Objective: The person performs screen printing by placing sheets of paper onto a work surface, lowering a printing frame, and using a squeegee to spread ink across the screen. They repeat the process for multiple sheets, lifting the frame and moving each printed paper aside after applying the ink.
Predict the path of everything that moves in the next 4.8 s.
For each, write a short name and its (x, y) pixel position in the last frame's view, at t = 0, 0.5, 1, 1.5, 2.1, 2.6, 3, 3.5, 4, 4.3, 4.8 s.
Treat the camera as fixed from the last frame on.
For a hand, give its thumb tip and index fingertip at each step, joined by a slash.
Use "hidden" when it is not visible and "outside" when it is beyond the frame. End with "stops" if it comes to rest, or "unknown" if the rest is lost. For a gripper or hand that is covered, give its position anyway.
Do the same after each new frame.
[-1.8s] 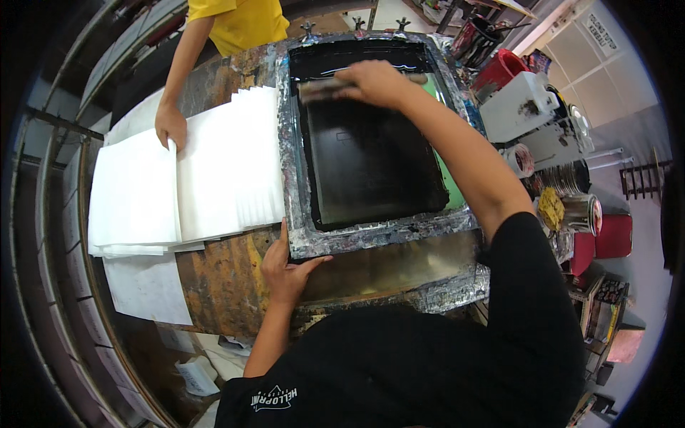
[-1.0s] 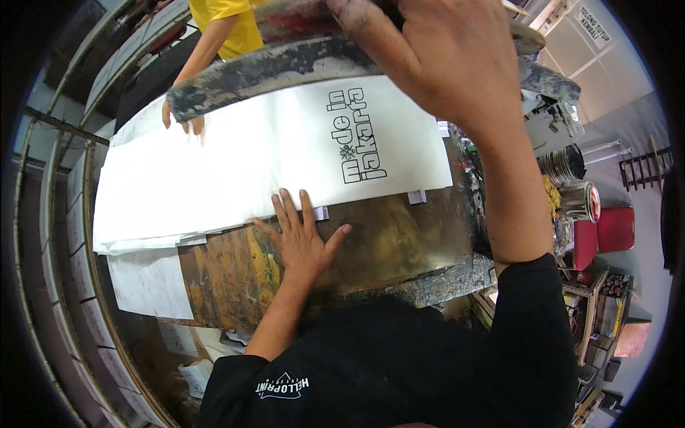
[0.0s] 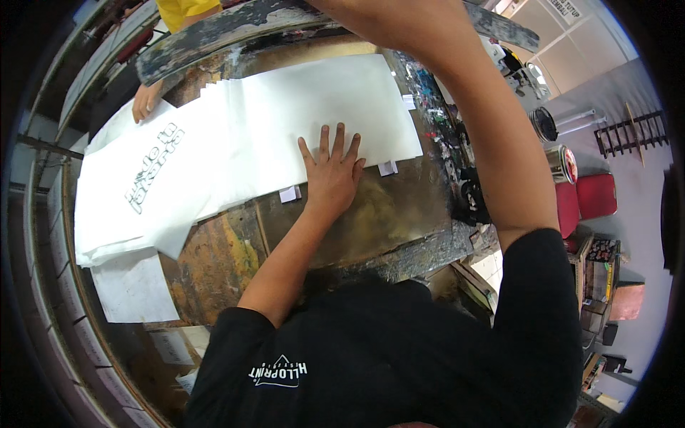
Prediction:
wooden squeegee: hidden hidden (332, 91) (321, 81) (351, 168) (327, 16) outside outside (336, 48) (340, 77) (346, 114)
ink-stained screen printing frame: (326, 16) (315, 32) (337, 110) (332, 116) (346, 112) (321, 53) (313, 27) (322, 21) (319, 7) (299, 22) (333, 99)
white paper sheet: (326, 120) (313, 129) hidden hidden hidden (317, 124) (277, 121) (154, 167) (154, 167) (154, 167) hidden
white paper sheet: hidden hidden hidden hidden hidden hidden (312, 165) (326, 120) (324, 120) (327, 120) (325, 178)
left hand: (359, 165)/(355, 139) (354, 151)/(334, 121) (310, 225)/(255, 187) (308, 230)/(255, 193) (307, 213)/(256, 177) (322, 201)/(263, 171) (255, 132)/(227, 125) (370, 160)/(362, 132) (369, 158)/(360, 134) (377, 161)/(367, 133) (288, 184)/(240, 148)
right hand: outside outside (328, 100)/(312, 87) (302, 93)/(302, 78) (329, 186)/(332, 164) (279, 21)/(334, 23) outside/(333, 5) outside outside outside (319, 137)/(328, 104)

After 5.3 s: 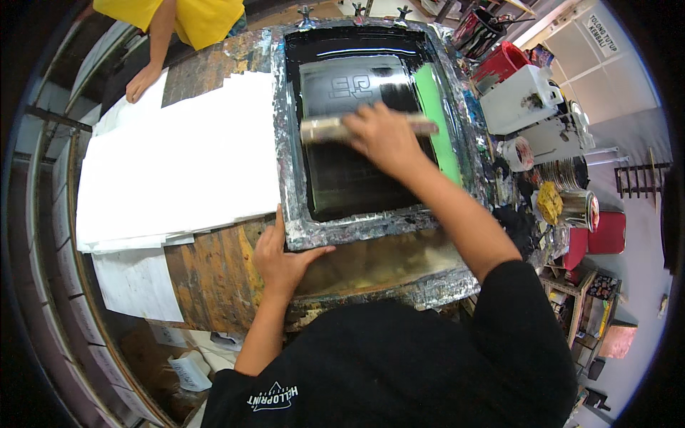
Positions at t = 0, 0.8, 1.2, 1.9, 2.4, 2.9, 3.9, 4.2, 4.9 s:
wooden squeegee: (369, 128) (398, 198) (435, 45) (435, 7) hidden hidden (359, 71) (359, 70) (405, 49)
ink-stained screen printing frame: (371, 128) (392, 136) (418, 93) (420, 46) (393, 2) (389, 27) (370, 133) (369, 130) (374, 103)
white paper sheet: (366, 217) (366, 217) (366, 217) (196, 186) (173, 162) (173, 162) hidden hidden hidden
white paper sheet: hidden hidden hidden (384, 177) (378, 138) (381, 134) hidden hidden (349, 181)
left hand: (329, 250)/(278, 206) (321, 234)/(268, 194) (346, 212)/(284, 165) (215, 167)/(185, 142) (391, 173)/(381, 146) (411, 183)/(400, 149) (325, 255)/(276, 208) (318, 251)/(271, 209) (345, 222)/(287, 184)
right hand: (353, 143)/(347, 121) (368, 209)/(386, 186) (365, 38)/(414, 16) outside outside outside (333, 79)/(341, 66) (332, 76)/(341, 61) (387, 52)/(414, 20)

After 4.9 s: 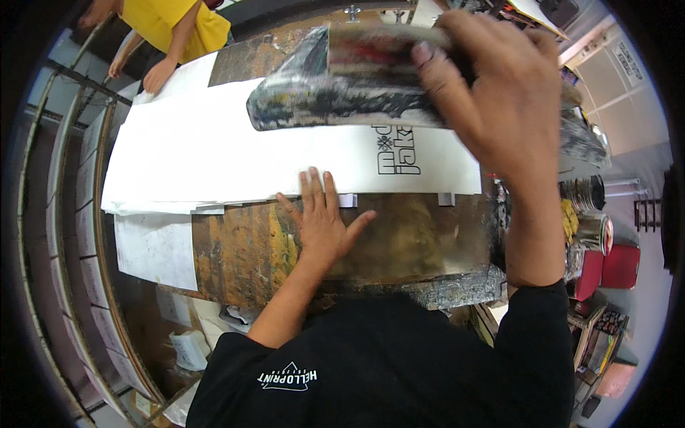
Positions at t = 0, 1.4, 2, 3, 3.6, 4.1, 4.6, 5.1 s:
wooden squeegee: (439, 53) hidden (408, 202) (427, 184) (439, 138) (450, 90) (402, 130) (403, 106)
ink-stained screen printing frame: (412, 94) (443, 47) (411, 132) (423, 130) (418, 34) (435, 106) (404, 132) (407, 132)
white paper sheet: (385, 158) (204, 121) (204, 121) hidden hidden hidden hidden hidden
white paper sheet: hidden (398, 138) hidden hidden (395, 125) (228, 178) (225, 138) (225, 138)
left hand: (371, 214)/(322, 172) (430, 190)/(429, 162) (350, 234)/(314, 186) (342, 207)/(297, 161) (377, 172)/(336, 137) (278, 172)/(242, 132) (351, 240)/(310, 188) (347, 237)/(307, 188)
right hand: (424, 54)/(447, 31) outside/(462, 25) (394, 215)/(389, 191) (403, 183)/(420, 161) outside/(454, 8) (406, 95)/(429, 57) (384, 141)/(383, 122) (377, 114)/(388, 100)

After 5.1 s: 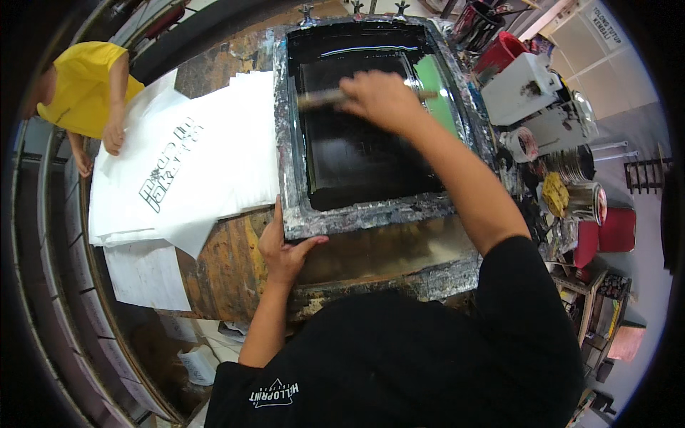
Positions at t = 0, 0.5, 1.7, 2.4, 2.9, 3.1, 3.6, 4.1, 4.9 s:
wooden squeegee: (367, 96) (399, 73) (399, 12) (400, 88) (399, 123) (385, 200) (353, 43) (394, 180) hidden
ink-stained screen printing frame: (375, 123) (384, 109) (396, 53) (363, 22) (385, 113) (377, 122) (372, 123) (382, 121) (346, 38)
white paper sheet: hidden hidden (358, 129) (365, 126) (356, 198) hidden hidden hidden (340, 129)
left hand: (327, 240)/(278, 196) (328, 192)/(260, 145) (399, 168)/(394, 142) (407, 175)/(401, 144) (310, 193)/(262, 141) (328, 233)/(286, 190) (329, 244)/(280, 198) (319, 223)/(277, 187) (255, 168)/(234, 151)
right hand: (341, 108)/(351, 92) (357, 73)/(395, 53) outside/(399, 3) outside (362, 139)/(374, 94) (370, 213)/(365, 189) (330, 51)/(335, 41) (364, 182)/(376, 156) outside

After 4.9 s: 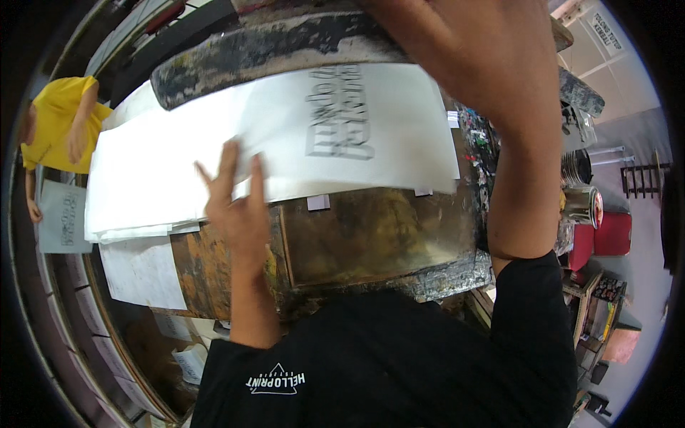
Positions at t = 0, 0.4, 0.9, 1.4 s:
wooden squeegee: hidden hidden outside (411, 6)
ink-stained screen printing frame: (359, 37) (394, 46) (407, 30) (413, 52)
white paper sheet: (342, 128) (188, 210) stops
left hand: (255, 166)/(234, 148) (358, 178)/(345, 141) (439, 165)/(431, 149) (397, 169)/(398, 152)

